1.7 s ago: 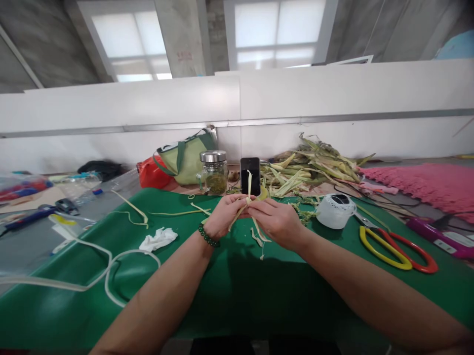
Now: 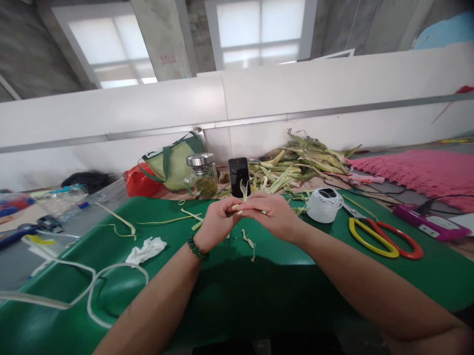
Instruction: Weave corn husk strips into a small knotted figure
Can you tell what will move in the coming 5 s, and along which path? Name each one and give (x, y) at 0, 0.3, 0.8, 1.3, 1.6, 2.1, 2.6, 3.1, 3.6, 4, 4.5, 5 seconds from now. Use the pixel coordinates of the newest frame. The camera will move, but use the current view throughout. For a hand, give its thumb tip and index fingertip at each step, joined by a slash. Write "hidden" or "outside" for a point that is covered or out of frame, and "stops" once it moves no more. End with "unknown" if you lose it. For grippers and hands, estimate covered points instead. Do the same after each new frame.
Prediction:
knotted corn husk strips: (244, 205) (241, 207) (245, 207) (248, 215) (250, 219) (246, 218) (243, 213) (248, 216) (252, 218) (253, 217) (247, 222) (246, 210)
left hand: (250, 213)/(245, 212) (243, 214)/(238, 211) (246, 216)/(244, 211) (249, 220)/(250, 215) (251, 227)/(257, 210) (252, 226)/(252, 213) (253, 223)/(253, 201) (248, 224)/(249, 230) (254, 226)/(252, 232) (259, 226)/(258, 228) (257, 217)/(253, 229) (256, 210)/(250, 218)
right hand: (242, 209)/(237, 212) (242, 212)/(248, 202) (246, 207)/(245, 209) (249, 213)/(252, 219) (252, 219)/(257, 221) (251, 220)/(255, 224) (246, 223)/(241, 213) (246, 209)/(256, 218) (252, 198)/(256, 207) (251, 201)/(254, 211) (249, 207)/(252, 214) (251, 195)/(250, 195)

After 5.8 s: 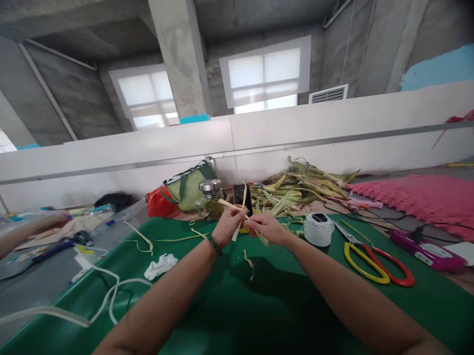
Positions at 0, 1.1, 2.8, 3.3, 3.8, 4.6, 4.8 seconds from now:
knotted corn husk strips: (243, 213) (250, 223) (248, 226) (241, 222) (236, 217) (243, 224) (244, 225)
left hand: (250, 209)/(246, 212) (256, 224)/(255, 226) (254, 224)/(250, 226) (248, 219)/(246, 223) (243, 215)/(242, 217) (249, 224)/(247, 231) (251, 229)/(246, 239)
right hand: (243, 224)/(251, 235) (254, 211)/(259, 221) (290, 288)/(288, 312) unknown

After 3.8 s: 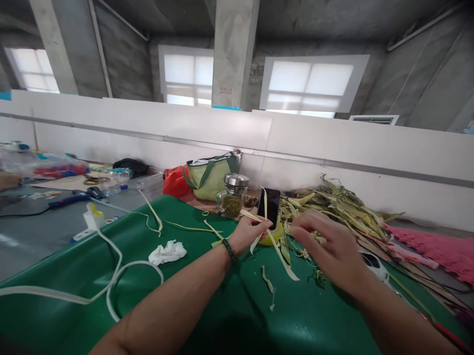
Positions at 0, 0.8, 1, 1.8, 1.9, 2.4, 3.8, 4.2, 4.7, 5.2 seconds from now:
knotted corn husk strips: (266, 224) (272, 234) (273, 236) (269, 248) (268, 251) (271, 226) (265, 224) (267, 225) (267, 224) (279, 230)
left hand: (277, 225)/(272, 227) (280, 237)/(275, 245) (279, 244)/(271, 254) (284, 253)/(273, 256) (286, 253)/(278, 257) (279, 225)/(275, 232) (274, 225)/(270, 226) (278, 224)/(275, 224) (275, 226)/(273, 227) (285, 234)/(277, 228)
right hand: (282, 232)/(291, 243) (274, 234)/(274, 229) (275, 233)/(273, 239) (271, 244)/(274, 253) (270, 247)/(270, 254) (280, 223)/(293, 240) (261, 241)/(269, 255) (262, 241)/(266, 255) (269, 241)/(273, 250) (283, 232)/(278, 231)

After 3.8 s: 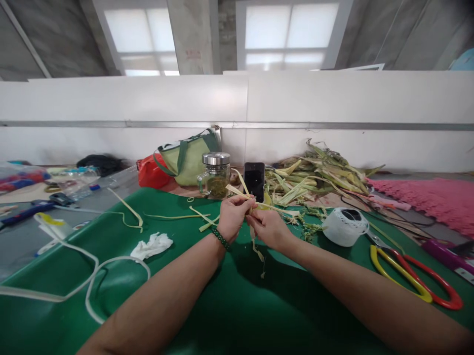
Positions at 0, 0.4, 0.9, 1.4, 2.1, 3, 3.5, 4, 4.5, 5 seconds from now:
knotted corn husk strips: (248, 200) (251, 201) (250, 199) (262, 204) (265, 208) (268, 215) (269, 221) (272, 230) (263, 214) (255, 205)
left hand: (257, 200)/(254, 201) (260, 198)/(258, 199) (258, 200)/(256, 202) (266, 207)/(260, 202) (272, 215)/(266, 211) (272, 223)/(262, 211) (268, 225)/(263, 217) (262, 233)/(265, 225) (270, 214)/(265, 209) (266, 206)/(263, 206)
right hand: (247, 217)/(255, 230) (247, 217)/(253, 230) (251, 216)/(258, 224) (265, 206)/(262, 205) (266, 208)/(266, 217) (265, 221)/(266, 220) (268, 228)/(268, 221) (270, 241)/(272, 235) (263, 212)/(266, 211) (254, 217)/(262, 228)

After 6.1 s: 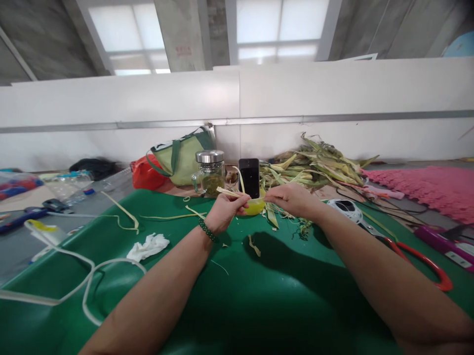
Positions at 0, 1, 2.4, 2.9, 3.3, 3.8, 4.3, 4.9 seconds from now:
knotted corn husk strips: (244, 197) (248, 204) (251, 201) (253, 202) (257, 206) (258, 206) (256, 206) (253, 206)
left hand: (255, 198)/(250, 201) (262, 207)/(259, 207) (257, 193)/(256, 198) (261, 208)/(261, 200) (263, 212)/(262, 195) (260, 207)/(258, 187) stops
right hand: (264, 199)/(268, 206) (247, 224)/(243, 228) (254, 208)/(249, 204) (258, 208)/(254, 209) (258, 216)/(258, 212) (262, 211)/(258, 218) (256, 209)/(262, 217) (254, 210)/(260, 215)

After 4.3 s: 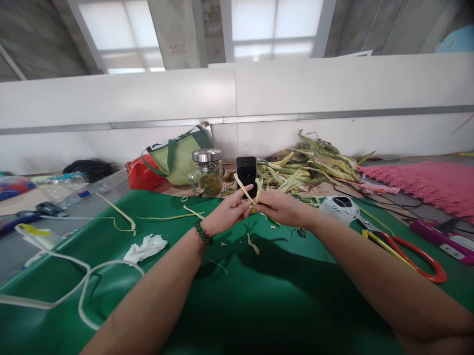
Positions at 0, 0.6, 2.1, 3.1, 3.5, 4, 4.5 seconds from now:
left hand: (257, 203)/(255, 185) (254, 203)/(256, 187) (264, 210)/(258, 215) (265, 204)/(267, 208) (267, 207)/(260, 215) (269, 207)/(262, 220) (260, 203)/(257, 211)
right hand: (253, 207)/(260, 214) (251, 208)/(258, 212) (256, 200)/(263, 212) (261, 184)/(260, 196) (252, 195)/(262, 211) (258, 190)/(263, 207) (256, 190)/(258, 201)

